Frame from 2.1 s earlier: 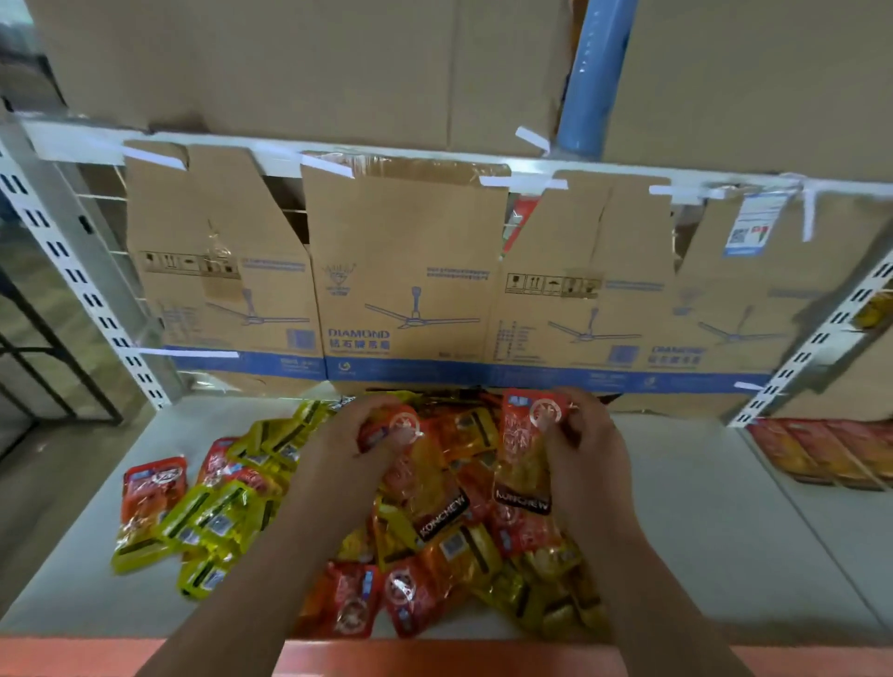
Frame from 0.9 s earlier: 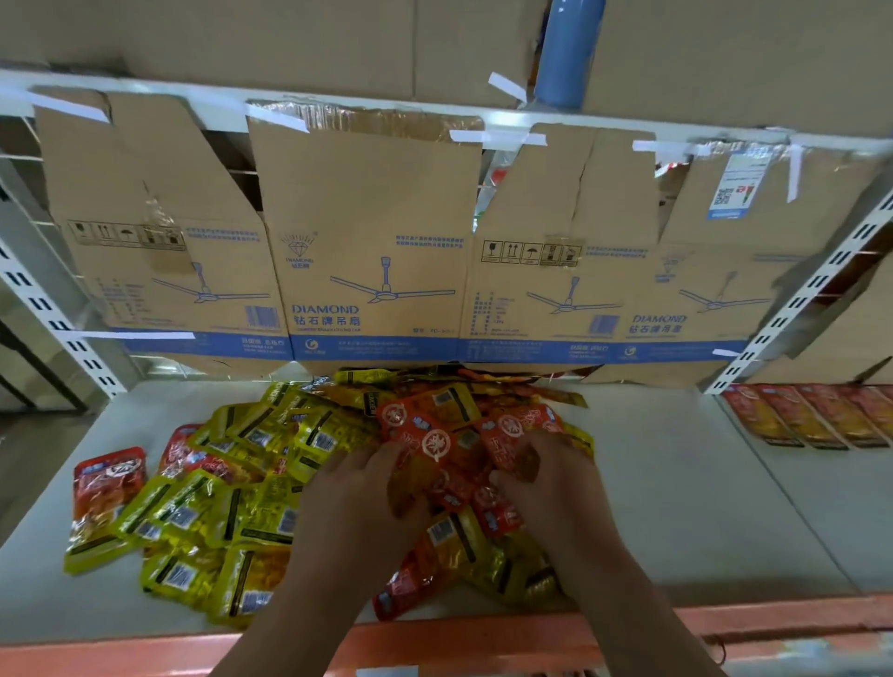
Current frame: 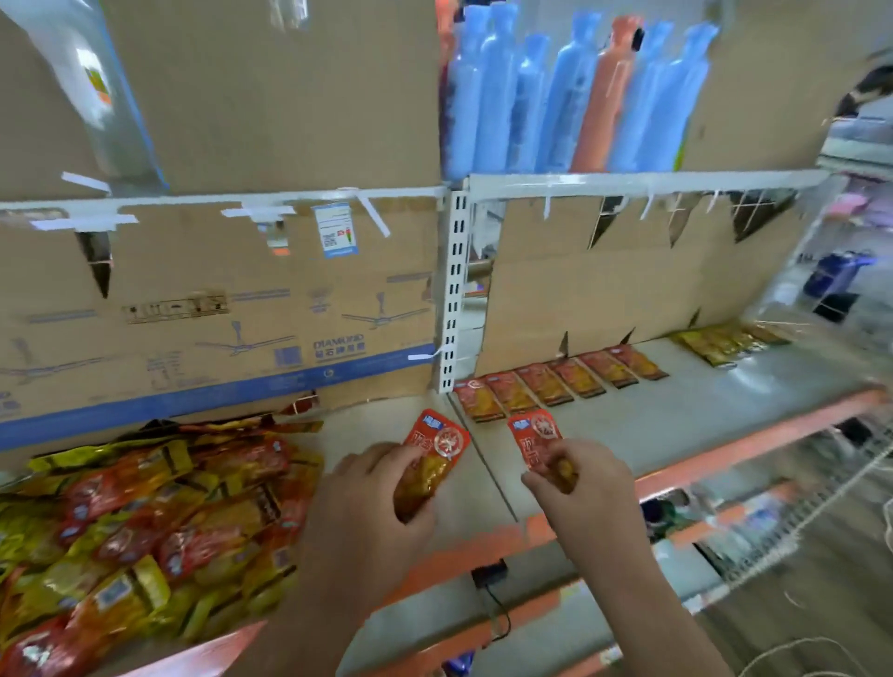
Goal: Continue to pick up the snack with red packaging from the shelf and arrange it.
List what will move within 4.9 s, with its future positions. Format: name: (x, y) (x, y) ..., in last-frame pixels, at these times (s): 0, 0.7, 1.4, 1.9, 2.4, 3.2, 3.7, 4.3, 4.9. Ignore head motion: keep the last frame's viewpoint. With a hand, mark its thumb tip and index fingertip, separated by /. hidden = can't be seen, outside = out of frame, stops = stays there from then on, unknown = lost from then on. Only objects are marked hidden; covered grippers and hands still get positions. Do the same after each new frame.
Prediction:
red snack packet: (427, 461) (540, 427) (491, 398) (487, 403) stops
red snack packet: (541, 447) (649, 426) (566, 412) (551, 408) (551, 408) (532, 395) (516, 392) stops
left hand: (430, 504)/(418, 457) (558, 444)/(535, 414) (513, 400)/(489, 395) (508, 396)/(483, 397) (506, 403)/(484, 404) (481, 392)/(466, 395) stops
right hand: (522, 478)/(543, 475) (633, 449)/(658, 443) (550, 416)/(563, 398) (541, 412)/(546, 393) (542, 413)/(546, 395) (520, 400)/(533, 385) (503, 399)/(518, 382) stops

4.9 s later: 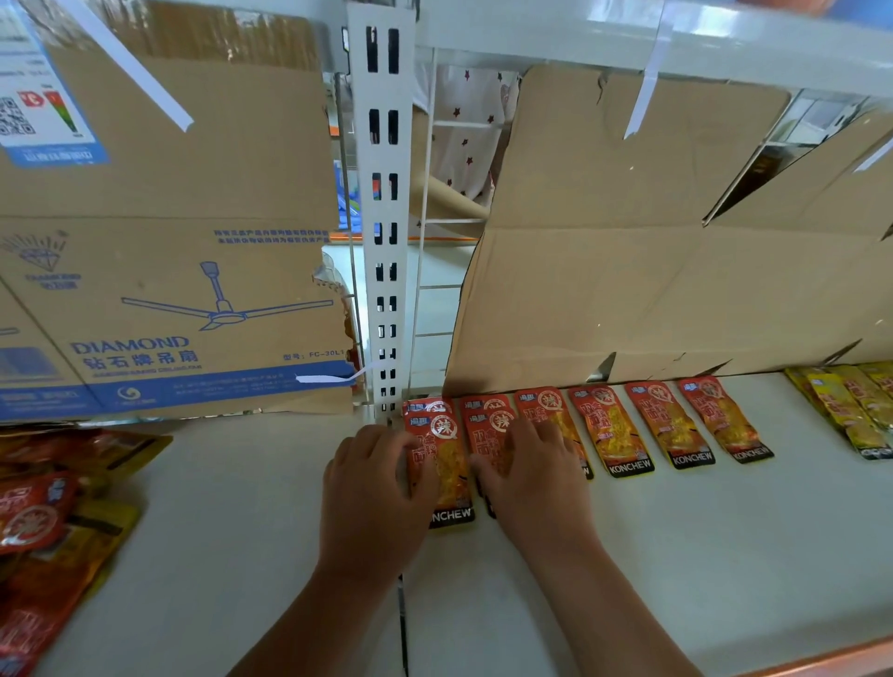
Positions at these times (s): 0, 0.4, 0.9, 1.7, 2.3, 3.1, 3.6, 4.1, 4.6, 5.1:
red snack packet: hidden hidden hidden outside outside outside outside outside (220, 601) (709, 593)
red snack packet: hidden hidden hidden hidden hidden (47, 614) (74, 613) (157, 609) (401, 643) outside
left hand: (428, 456)/(414, 447) (426, 456)/(416, 448) (414, 453)/(405, 436) outside outside outside outside outside outside/(168, 656) outside/(772, 660)
right hand: (468, 451)/(506, 422) (480, 449)/(512, 431) (466, 457)/(476, 449) outside/(1, 612) outside (57, 616)/(83, 575) (50, 660)/(93, 598) (128, 676)/(174, 614) outside/(398, 666) outside

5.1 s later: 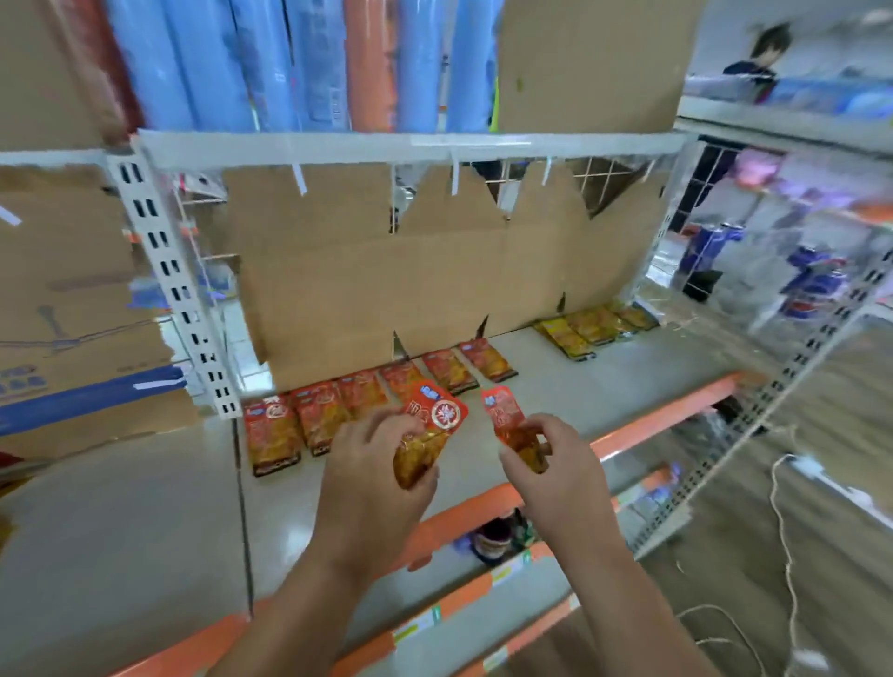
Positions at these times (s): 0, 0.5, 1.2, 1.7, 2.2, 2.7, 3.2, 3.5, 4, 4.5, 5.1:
red snack packet: (426, 434) (523, 376) (485, 385) (431, 419) (381, 411) (368, 402) stops
red snack packet: (513, 427) (602, 380) (538, 353) (490, 420) (467, 434) (462, 436) (461, 435) (460, 435) (436, 392) (409, 390) (407, 391)
left hand: (433, 474)/(421, 432) (532, 397)/(518, 370) (512, 389)/(484, 373) (466, 419)/(436, 410) (410, 410)/(379, 399) (393, 397)/(372, 392) (397, 393)/(371, 395) (397, 393)/(373, 397) (399, 404)/(382, 395) (391, 404)/(383, 389) (392, 404)/(384, 392)
right hand: (500, 451)/(512, 436) (591, 393)/(605, 376) (537, 341)/(534, 343) (485, 395)/(491, 400) (472, 434)/(453, 405) (465, 443)/(445, 405) (463, 443)/(445, 406) (462, 442)/(446, 406) (425, 385)/(433, 371) (390, 380)/(409, 366) (380, 378)/(408, 366)

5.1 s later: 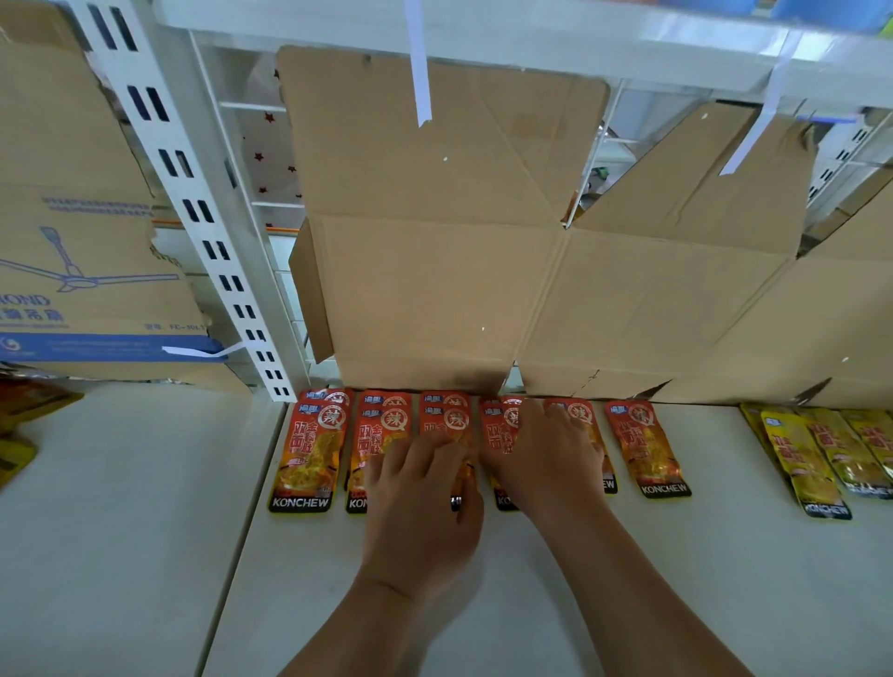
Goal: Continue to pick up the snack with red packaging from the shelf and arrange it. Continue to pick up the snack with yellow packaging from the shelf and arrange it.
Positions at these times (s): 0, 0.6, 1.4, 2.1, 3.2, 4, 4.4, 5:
left hand: (470, 480)/(466, 457) (468, 480)/(461, 460) (605, 464)/(562, 401) outside outside outside unknown
right hand: (469, 427)/(517, 412) (502, 439)/(529, 428) (652, 452)/(654, 428) outside outside outside outside outside

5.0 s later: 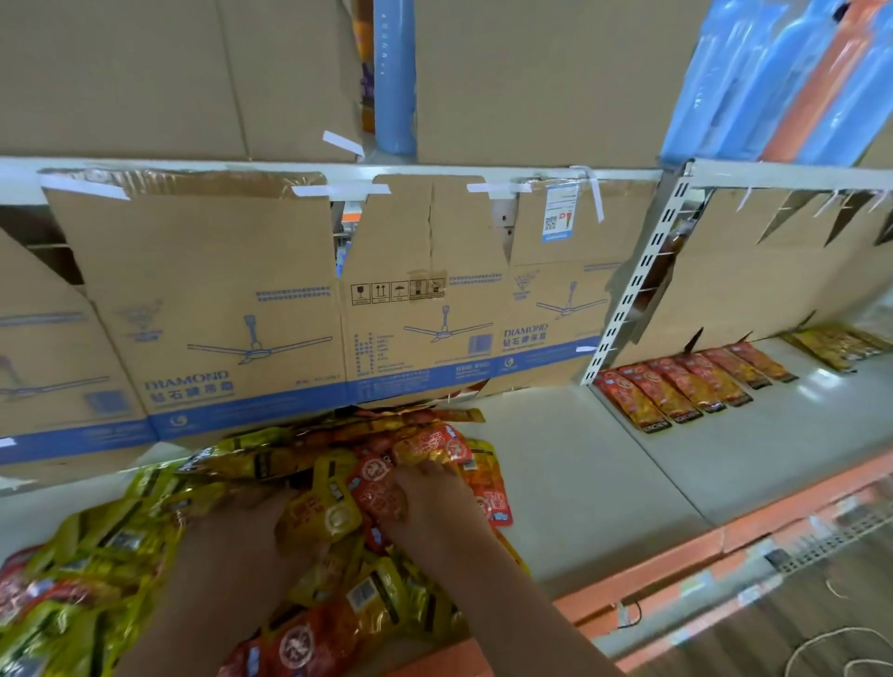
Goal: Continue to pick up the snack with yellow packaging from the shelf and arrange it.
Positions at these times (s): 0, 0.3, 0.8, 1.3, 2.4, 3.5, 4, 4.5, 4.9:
red snack packet: (381, 491) (382, 488) (421, 460) (578, 440) (887, 416) (756, 363) (748, 364) stops
yellow snack packet: (321, 514) (324, 526) (331, 492) (480, 450) (777, 425) (747, 399) stops
left hand: (327, 539)/(302, 494) (335, 555)/(318, 490) (341, 538)/(331, 492) (486, 501)/(471, 454) (792, 452)/(769, 421) (763, 417)/(740, 399) stops
right hand: (379, 514)/(389, 472) (382, 513)/(392, 470) (418, 491)/(430, 453) (567, 475)/(577, 441) (865, 439)/(883, 430) (756, 371)/(754, 363) (749, 373)/(748, 362) (745, 374)/(747, 357) (743, 374)/(749, 349)

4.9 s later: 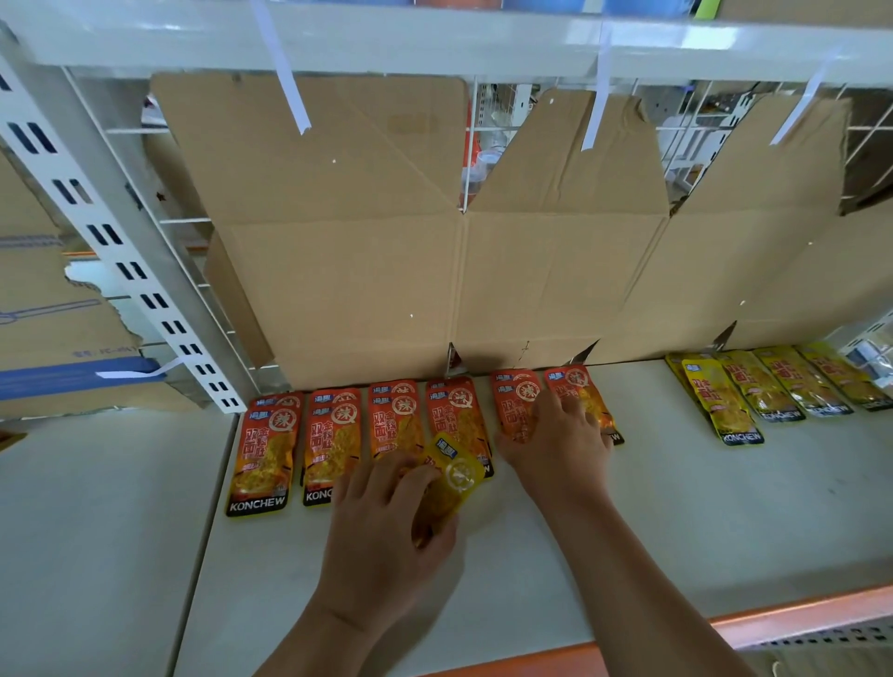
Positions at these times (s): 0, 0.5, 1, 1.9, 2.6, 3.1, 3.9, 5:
yellow snack packet: (448, 482) (449, 480) (450, 482) (642, 484) (787, 409) (755, 383) (767, 381) (774, 389)
left hand: (453, 518)/(437, 481) (452, 519)/(436, 482) (453, 521)/(438, 482) (623, 572)/(627, 494) (739, 499)/(726, 453) (737, 499)/(725, 455) (741, 498)/(728, 460) (738, 497)/(720, 461)
right hand: (497, 429)/(544, 385) (498, 434)/(538, 402) (524, 434)/(547, 424) (630, 507)/(658, 473) (786, 438)/(810, 415) (758, 406)/(778, 395) (725, 413)/(740, 392) (701, 429)/(715, 404)

